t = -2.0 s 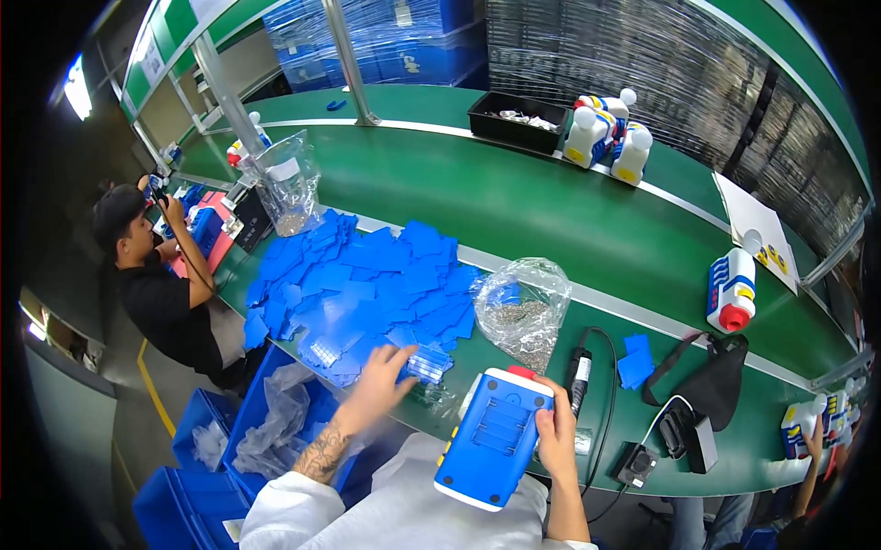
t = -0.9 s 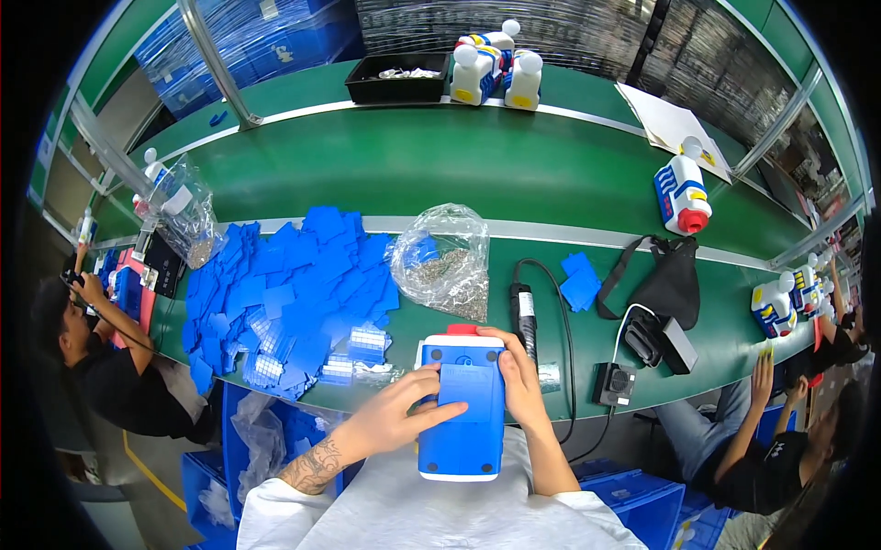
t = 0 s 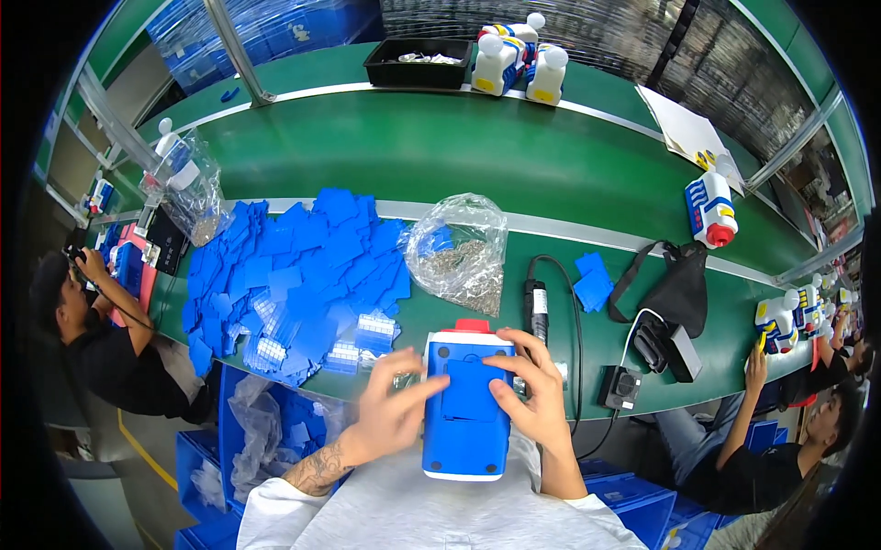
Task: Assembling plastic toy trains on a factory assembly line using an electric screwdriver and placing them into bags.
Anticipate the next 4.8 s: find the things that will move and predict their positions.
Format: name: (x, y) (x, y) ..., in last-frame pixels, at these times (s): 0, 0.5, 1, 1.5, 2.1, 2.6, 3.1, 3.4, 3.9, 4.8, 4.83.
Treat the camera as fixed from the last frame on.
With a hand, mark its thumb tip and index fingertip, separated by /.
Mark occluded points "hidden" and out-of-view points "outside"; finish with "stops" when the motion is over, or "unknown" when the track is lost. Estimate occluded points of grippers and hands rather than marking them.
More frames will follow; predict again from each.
blue and white toy train: (468, 401) (469, 413) (475, 402) (477, 399) (476, 398) (490, 408) (490, 408) (490, 408) (490, 408) (502, 427) (502, 427)
blue battery cover: (471, 390) (471, 413) (478, 407) (477, 409) (480, 407) (483, 404) (483, 404) (483, 404) (483, 404) (502, 431) (502, 430)
black electric screwdriver: (537, 312) (537, 312) (537, 312) (537, 312) (537, 312) (531, 334) (673, 340) (669, 356) (658, 404) (611, 418) (611, 419)
small metal screw: hidden hidden hidden hidden hidden hidden hidden (478, 300) (489, 365) hidden hidden
left hand: (426, 402)/(452, 382) (451, 368)/(474, 353) (458, 363)/(478, 351) (460, 362)/(480, 350) (452, 358)/(469, 340) (452, 265)/(461, 259) (456, 252)/(451, 249) (467, 302)/(455, 296) (480, 368)/(471, 342) (510, 414)/(507, 370) (511, 412)/(507, 368)
right hand: (495, 385)/(488, 363) (495, 409)/(481, 390) (499, 392)/(486, 382) (497, 396)/(493, 389) (505, 408)/(492, 390) (522, 340)/(547, 316) (716, 345)/(711, 298) (725, 396)/(739, 312) (700, 464)/(728, 363) (557, 442)/(610, 355) (554, 444)/(610, 356)

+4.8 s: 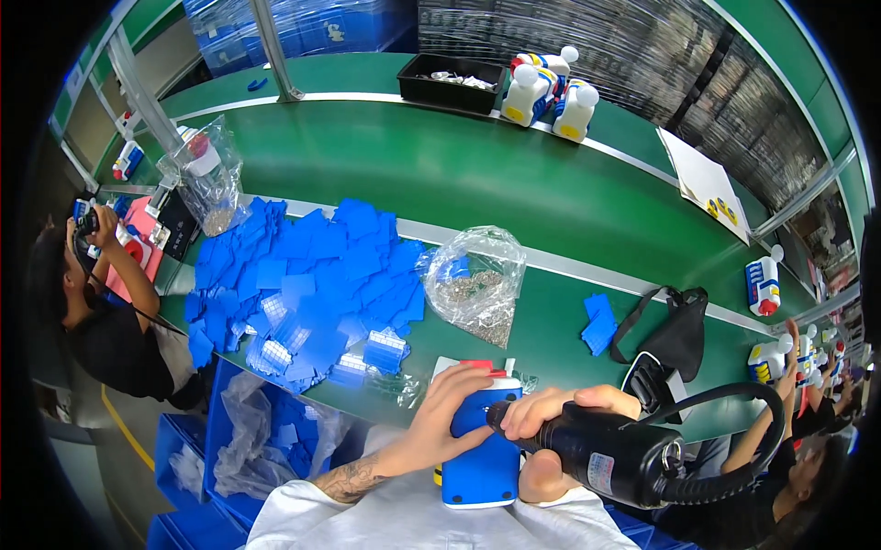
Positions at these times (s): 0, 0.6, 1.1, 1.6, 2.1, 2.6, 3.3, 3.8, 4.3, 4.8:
blue and white toy train: (479, 443) (477, 442) (477, 443) (476, 445) (477, 443) (448, 432) (492, 370) (571, 187) (662, 237) (662, 237)
blue battery cover: (479, 447) hidden hidden hidden hidden (452, 422) hidden hidden hidden hidden
black electric screwdriver: (589, 444) (577, 449) (570, 445) (559, 436) (553, 433) (636, 358) (550, 375) stops
left hand: (490, 430)/(490, 385) (502, 411)/(496, 379) (503, 408)/(499, 374) (500, 411)/(497, 371) (499, 408)/(496, 369) (452, 407)/(447, 367) (468, 449)/(477, 385) (494, 317)/(532, 292) (498, 395)/(524, 370) (496, 435)/(555, 414)
right hand: (528, 464)/(595, 380) (516, 467)/(591, 382) (504, 458)/(578, 383) (496, 443)/(557, 377) (481, 432)/(538, 376) (610, 343)/(648, 322) (618, 364)/(581, 336) (556, 211)/(589, 192) (603, 351)/(621, 326) outside

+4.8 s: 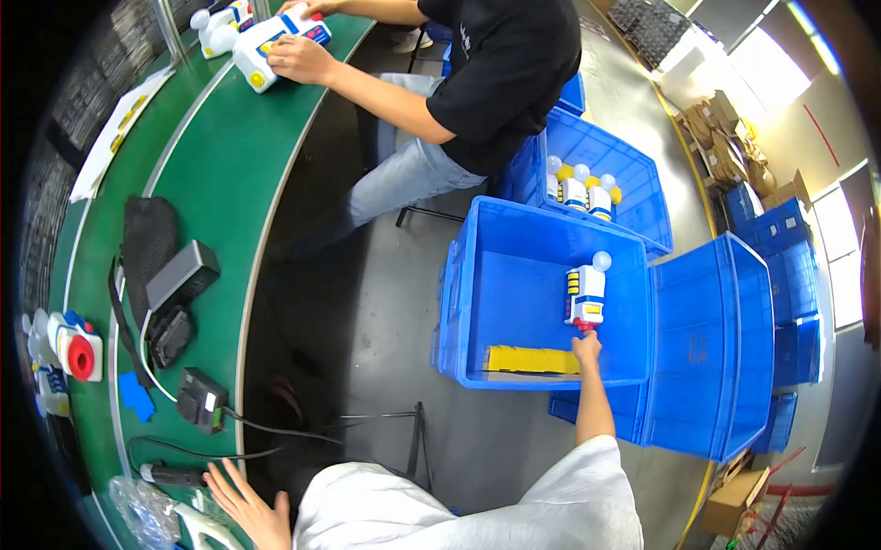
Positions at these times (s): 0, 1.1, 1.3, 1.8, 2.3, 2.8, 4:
blue and white toy train: (585, 294) (565, 292) (572, 265) (415, 290) outside outside outside
blue battery cover: (139, 401) (139, 401) (139, 401) (139, 401) (139, 401) (139, 401) (153, 381)
left hand: (268, 504)/(218, 463) (240, 500)/(218, 457) (268, 501)/(242, 468) outside/(236, 549) outside outside outside
right hand: (569, 334)/(582, 327) (570, 291)/(564, 294) (576, 283)/(571, 274) (364, 371)/(363, 338) (181, 546)/(154, 547) (170, 522)/(162, 506) (160, 381)/(132, 364)

